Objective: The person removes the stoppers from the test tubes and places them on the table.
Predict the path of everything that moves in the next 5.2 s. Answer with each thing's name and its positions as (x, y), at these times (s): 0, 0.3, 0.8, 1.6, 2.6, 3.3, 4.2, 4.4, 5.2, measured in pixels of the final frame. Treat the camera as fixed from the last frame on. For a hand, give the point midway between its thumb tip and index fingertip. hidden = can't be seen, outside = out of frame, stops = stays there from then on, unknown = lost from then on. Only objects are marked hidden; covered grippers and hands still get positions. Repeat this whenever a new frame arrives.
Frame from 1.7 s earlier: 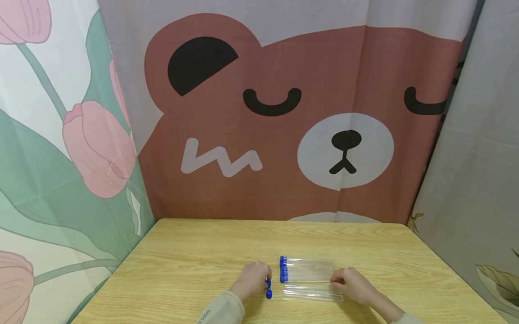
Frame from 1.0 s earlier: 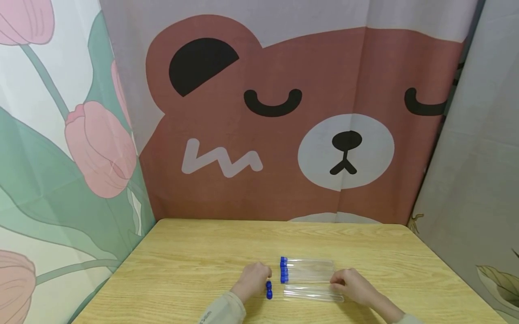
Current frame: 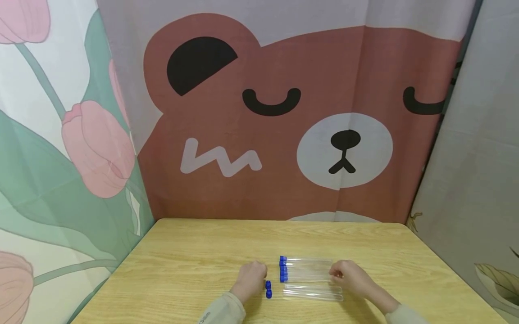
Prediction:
blue stopper: (283, 279) (283, 279) (283, 279) (282, 279) (282, 279) (281, 279) (285, 269) stops

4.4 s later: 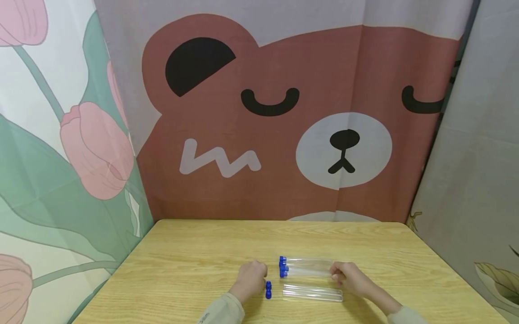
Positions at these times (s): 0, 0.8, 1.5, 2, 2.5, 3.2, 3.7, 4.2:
left hand: (266, 280) (267, 279) (283, 278) (287, 274) (284, 281) stops

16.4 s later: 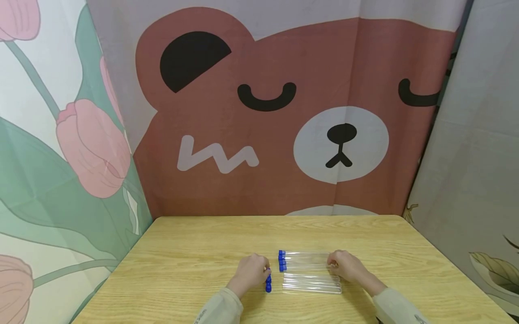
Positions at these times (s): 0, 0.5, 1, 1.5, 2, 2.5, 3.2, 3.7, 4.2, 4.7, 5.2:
blue stopper: (283, 268) (282, 267) (283, 268) (282, 269) (283, 264) (283, 260) (289, 258) (287, 261) (286, 263) (281, 265) (280, 261)
left hand: (272, 272) (272, 273) (271, 273) (271, 274) (270, 274) (270, 274) (270, 274) (271, 274) (281, 268) stops

